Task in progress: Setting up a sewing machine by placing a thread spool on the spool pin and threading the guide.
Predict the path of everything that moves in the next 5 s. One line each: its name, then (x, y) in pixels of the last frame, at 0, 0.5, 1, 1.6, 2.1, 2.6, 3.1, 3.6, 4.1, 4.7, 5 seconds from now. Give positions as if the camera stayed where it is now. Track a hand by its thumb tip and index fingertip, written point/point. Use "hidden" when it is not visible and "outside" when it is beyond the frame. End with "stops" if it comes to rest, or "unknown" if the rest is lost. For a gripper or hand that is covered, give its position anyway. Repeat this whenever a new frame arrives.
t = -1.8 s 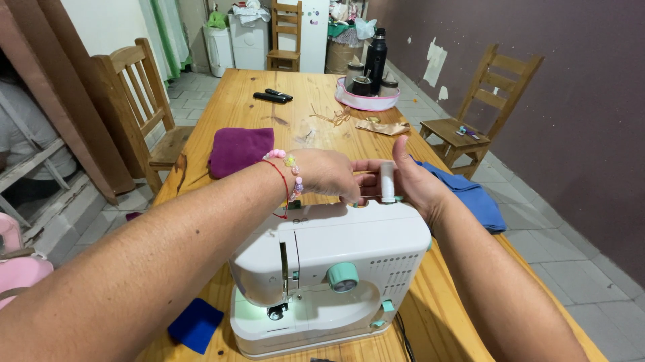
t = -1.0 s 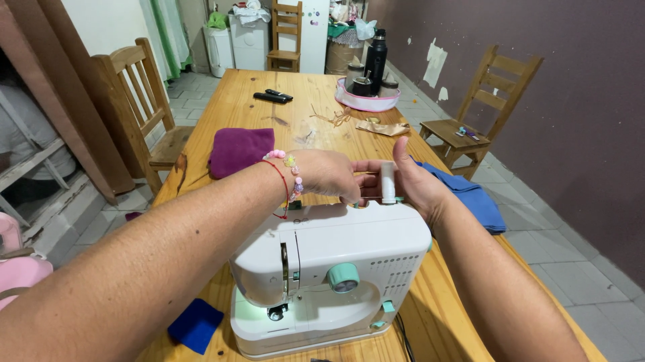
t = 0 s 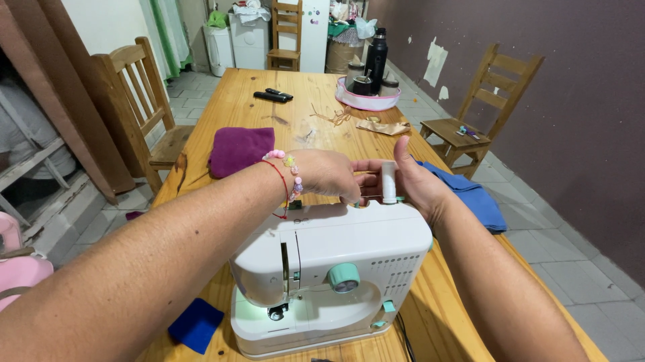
left hand: (343, 203)/(356, 198) (343, 204)/(355, 202) (351, 208)/(358, 204) (353, 206)/(363, 193) (346, 196)/(347, 193) (343, 193)/(345, 195) (349, 184)/(348, 192) (352, 187)/(350, 190) (335, 193)/(336, 192) (324, 195)/(333, 189) (324, 197)/(331, 189)
right hand: (407, 135)/(346, 172) (407, 133)/(347, 171) (411, 132)/(344, 172) (415, 136)/(348, 164) (428, 116)/(374, 145) (428, 116)/(364, 159) (423, 117)/(360, 169) (421, 118)/(359, 168) (418, 116)/(354, 162) stops

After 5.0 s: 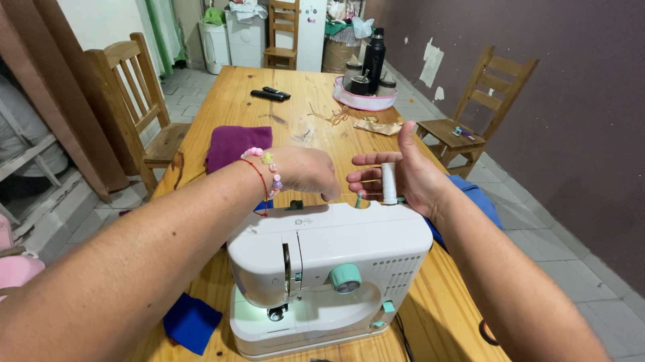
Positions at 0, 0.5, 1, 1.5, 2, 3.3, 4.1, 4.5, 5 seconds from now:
left hand: (323, 197)/(330, 189) (336, 204)/(337, 200) (352, 187)/(353, 188) (360, 182)/(365, 188) (344, 193)/(345, 188) (343, 197)/(345, 194) (359, 188)/(367, 187) (368, 190)/(372, 189) (333, 192)/(335, 197)
right hand: (416, 118)/(352, 162) (410, 125)/(351, 168) (410, 121)/(352, 163) (414, 120)/(356, 157) (414, 120)/(356, 154) stops

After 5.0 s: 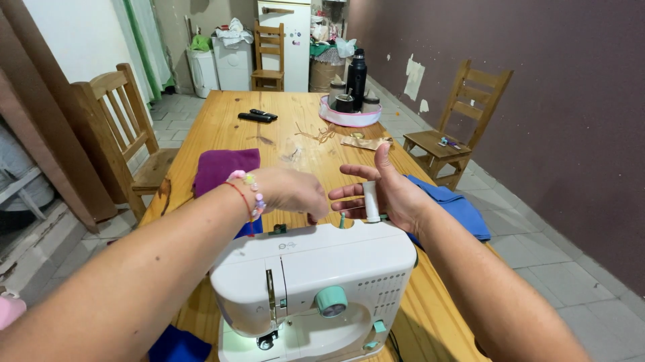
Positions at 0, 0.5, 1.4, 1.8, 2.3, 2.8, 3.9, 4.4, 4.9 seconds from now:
left hand: (316, 215)/(319, 219) (313, 218)/(313, 221) (352, 165)/(323, 208) (360, 162)/(333, 202) (372, 155)/(342, 194) (380, 150)/(351, 187) (395, 144)/(360, 183) (399, 144)/(367, 184) (401, 144)/(363, 186)

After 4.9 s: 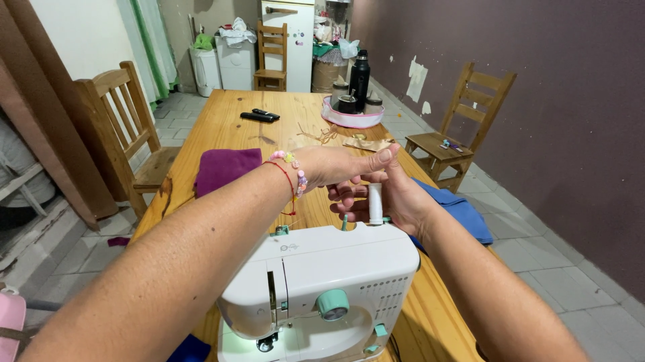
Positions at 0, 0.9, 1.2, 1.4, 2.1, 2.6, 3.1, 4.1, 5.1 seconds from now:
left hand: (406, 147)/(366, 188) (408, 149)/(369, 190) (409, 149)/(370, 192) (390, 152)/(358, 194) (370, 170)/(337, 209) (359, 178)/(327, 211) (359, 178)/(323, 211) (365, 164)/(330, 205) (389, 160)/(351, 205)

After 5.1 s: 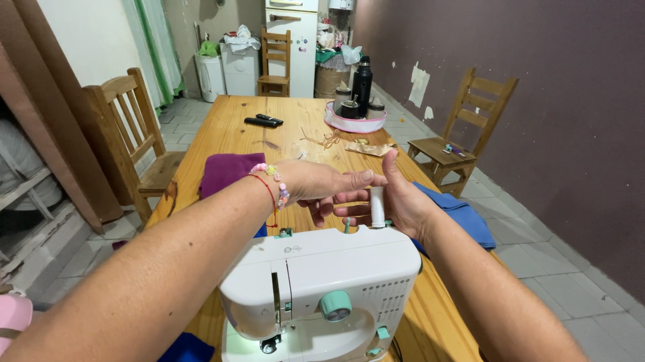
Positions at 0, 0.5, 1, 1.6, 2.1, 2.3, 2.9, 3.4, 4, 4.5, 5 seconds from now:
left hand: (390, 163)/(353, 208) (385, 161)/(356, 197) (396, 149)/(364, 191) (405, 142)/(383, 192) (386, 143)/(368, 190) (380, 144)/(361, 188) (357, 164)/(336, 213) (330, 230)/(328, 224) (332, 219)/(334, 220) (329, 219)/(333, 226) (314, 227)/(314, 224)

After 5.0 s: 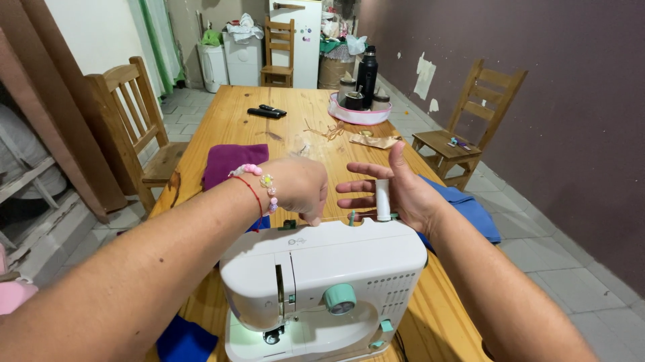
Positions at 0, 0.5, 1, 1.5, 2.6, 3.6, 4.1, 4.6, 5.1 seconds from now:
left hand: (317, 218)/(317, 215) (329, 203)/(331, 206) (339, 204)/(334, 207) (357, 164)/(329, 193) (393, 139)/(365, 175) (394, 139)/(371, 180) (392, 138)/(368, 178) (393, 136)/(367, 178) (400, 137)/(378, 179)

